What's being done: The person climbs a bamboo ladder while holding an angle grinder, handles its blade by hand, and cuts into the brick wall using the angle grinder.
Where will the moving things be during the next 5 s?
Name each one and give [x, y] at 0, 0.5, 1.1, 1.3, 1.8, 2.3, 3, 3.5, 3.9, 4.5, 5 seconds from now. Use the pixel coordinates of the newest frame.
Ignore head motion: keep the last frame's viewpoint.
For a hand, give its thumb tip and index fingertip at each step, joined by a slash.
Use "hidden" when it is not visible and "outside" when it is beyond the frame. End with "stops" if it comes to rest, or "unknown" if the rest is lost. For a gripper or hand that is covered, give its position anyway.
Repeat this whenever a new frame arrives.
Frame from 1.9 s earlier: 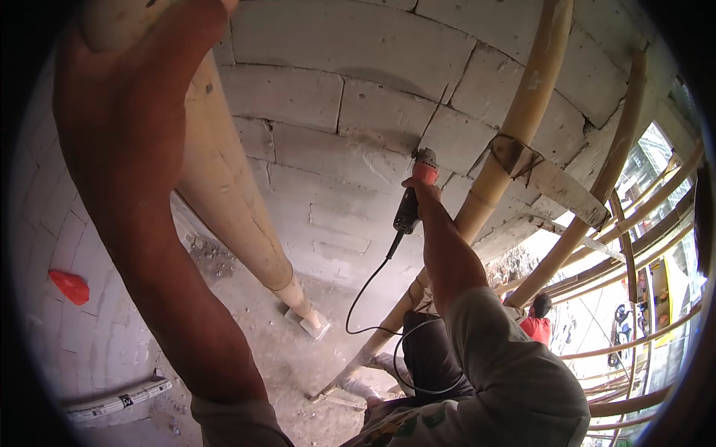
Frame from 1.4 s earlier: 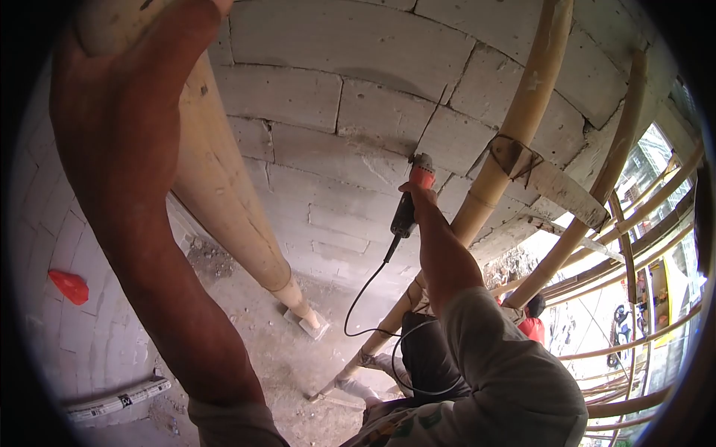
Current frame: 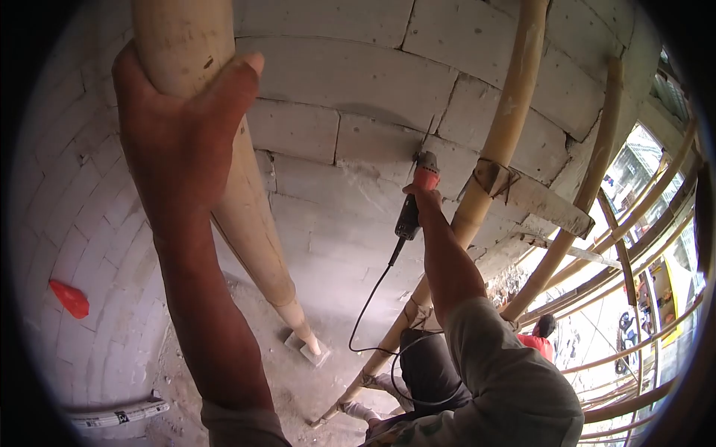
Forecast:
red and black corded angle grinder: [417, 194] [416, 195] [420, 188] [424, 182] [427, 177] [431, 167] [440, 154] [442, 147] [445, 136] [451, 121] [452, 124]
right hand: [405, 190]/[414, 192] [403, 189]/[411, 193] [408, 183]/[416, 185] [410, 177]/[419, 180] [414, 172]/[423, 173] [418, 162]/[427, 164] [425, 147]/[433, 150] [426, 142]/[435, 143] [430, 130]/[439, 133] [436, 114]/[444, 119] [436, 118]/[443, 123]

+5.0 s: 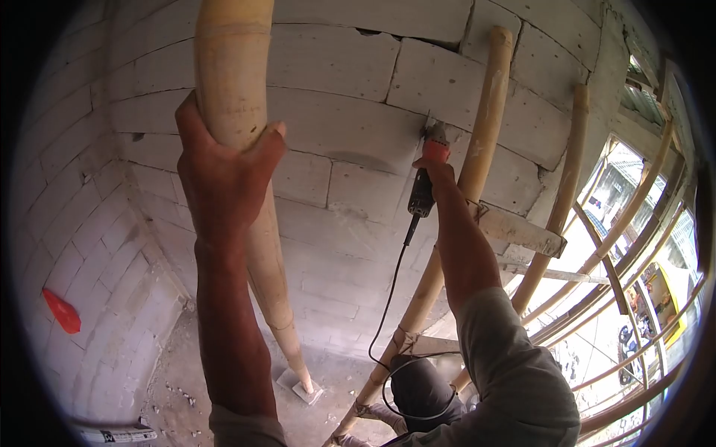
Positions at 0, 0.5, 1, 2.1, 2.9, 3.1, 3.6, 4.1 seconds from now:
red and black corded angle grinder: [430, 168] [432, 160] [420, 197] [422, 147] [427, 138] [424, 135] [436, 137] [432, 149]
left hand: [275, 129]/[214, 96] [274, 129]/[213, 98] [277, 127]/[219, 96] outside outside outside unknown
right hand: [415, 164]/[422, 167] [420, 154]/[425, 157] [406, 192]/[413, 194] [411, 146]/[426, 144] [417, 137]/[428, 129] [417, 137]/[427, 132] [428, 135]/[440, 139] [421, 144]/[434, 151]

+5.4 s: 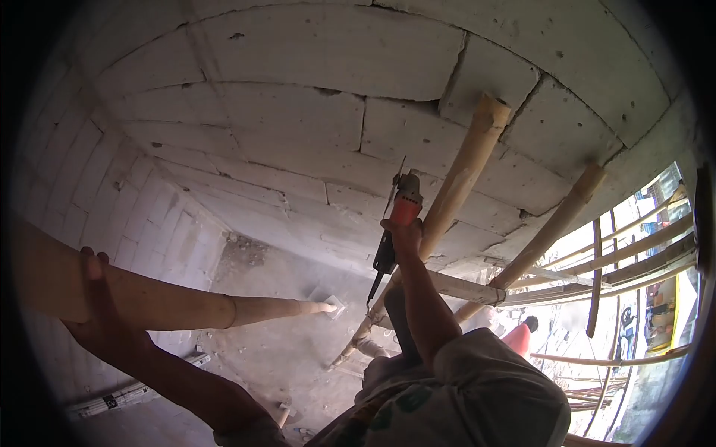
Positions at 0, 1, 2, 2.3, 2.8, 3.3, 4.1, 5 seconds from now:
red and black corded angle grinder: [398, 222] [399, 221] [399, 218] [399, 216] [399, 213] [407, 201] [410, 197] [416, 184]
right hand: [382, 224]/[402, 222] [383, 221]/[399, 220] [384, 216]/[400, 217] [382, 215]/[404, 215] [385, 212]/[399, 213] [391, 199]/[403, 201] [393, 195]/[404, 196] [397, 183]/[410, 185]

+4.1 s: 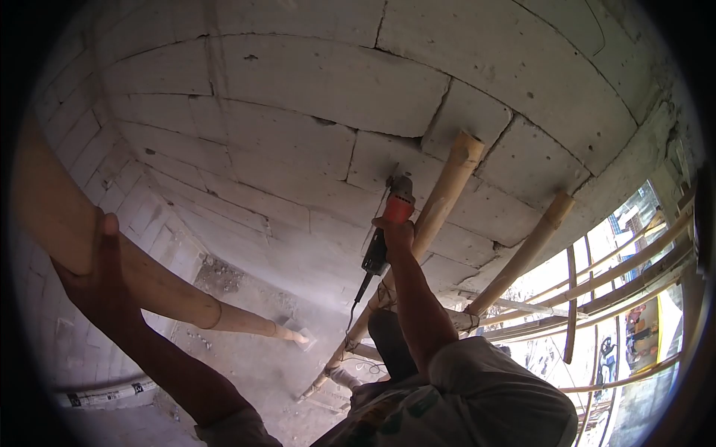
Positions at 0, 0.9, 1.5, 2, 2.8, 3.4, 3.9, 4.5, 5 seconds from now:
red and black corded angle grinder: [390, 223] [397, 211] [400, 209] [402, 205] [406, 198] [413, 187] [419, 175] [427, 166] [433, 149]
left hand: [109, 212]/[77, 217] [108, 217]/[72, 217] [110, 216]/[67, 217] [104, 216]/[71, 218] [102, 219]/[70, 219] [103, 223]/[70, 222] stops
right hand: [375, 221]/[385, 223] [379, 209]/[391, 212] [382, 205]/[394, 207] [385, 203]/[402, 204] [391, 194]/[410, 193] [396, 184]/[414, 184] [401, 174]/[422, 170] [409, 163]/[432, 147] [414, 146]/[437, 132]

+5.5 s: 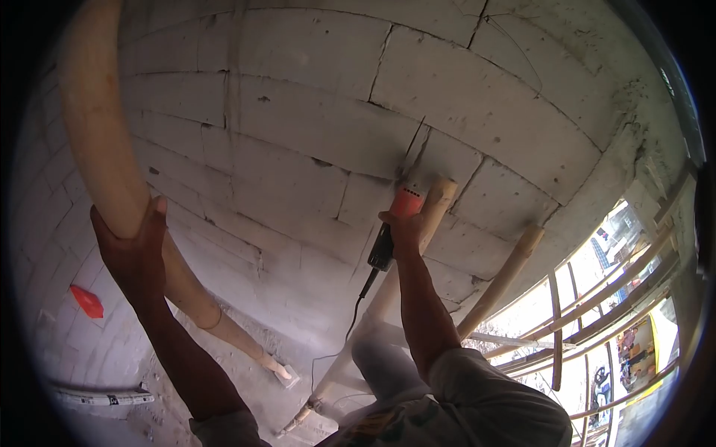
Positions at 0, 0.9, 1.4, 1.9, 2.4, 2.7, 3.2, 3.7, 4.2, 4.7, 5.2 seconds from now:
red and black corded angle grinder: [398, 218] [405, 204] [420, 175] [432, 152] [444, 132] [450, 120] [460, 101] [467, 86] [473, 68] [481, 45] [487, 27]
left hand: [157, 201]/[119, 192] [153, 203]/[118, 194] [154, 205]/[115, 195] [152, 215]/[113, 202] [151, 214]/[113, 201] [151, 215]/[113, 201] stops
right hand: [383, 216]/[397, 215] [389, 202]/[413, 190] [405, 174]/[427, 171] [415, 151]/[436, 150] [425, 128]/[450, 131] [431, 117]/[453, 118] [442, 95]/[460, 99] [446, 81]/[475, 85] [453, 61]/[481, 66] [461, 36]/[488, 44] [468, 18]/[494, 27]

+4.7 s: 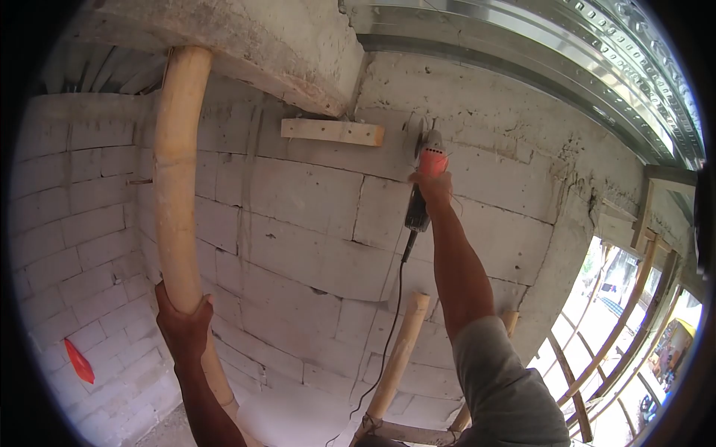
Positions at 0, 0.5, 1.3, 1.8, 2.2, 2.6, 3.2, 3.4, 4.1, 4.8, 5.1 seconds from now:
red and black corded angle grinder: [427, 180] [430, 165] [432, 150] [434, 142] [436, 134] [435, 127] [430, 149] [430, 163] [443, 134] stops
right hand: [412, 178]/[434, 177] [414, 163]/[436, 161] [418, 148]/[435, 147] [420, 139]/[437, 141] [422, 132]/[439, 132] [421, 126]/[438, 127] [417, 147]/[438, 146] [415, 161]/[435, 160] [429, 132]/[437, 131] stops

